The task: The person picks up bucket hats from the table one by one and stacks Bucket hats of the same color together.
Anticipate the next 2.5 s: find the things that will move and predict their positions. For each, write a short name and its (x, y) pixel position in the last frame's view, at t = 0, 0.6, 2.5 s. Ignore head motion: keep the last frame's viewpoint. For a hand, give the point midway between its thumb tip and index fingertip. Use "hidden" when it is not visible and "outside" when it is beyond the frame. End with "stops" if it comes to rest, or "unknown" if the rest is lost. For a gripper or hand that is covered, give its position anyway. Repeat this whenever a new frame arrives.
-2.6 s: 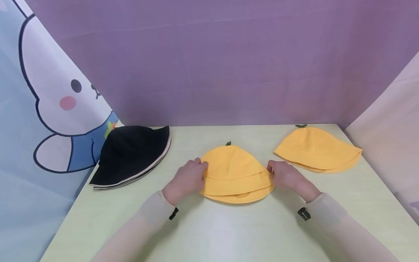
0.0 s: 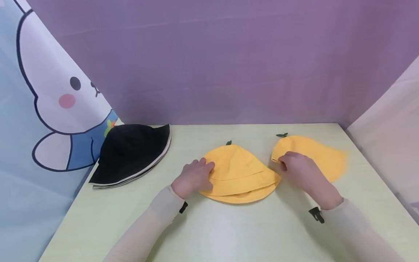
yellow bucket hat with sprout: (311, 157) (300, 163) (298, 166)
left hand: (210, 180) (209, 179) (239, 173)
right hand: (284, 169) (268, 182) (335, 156)

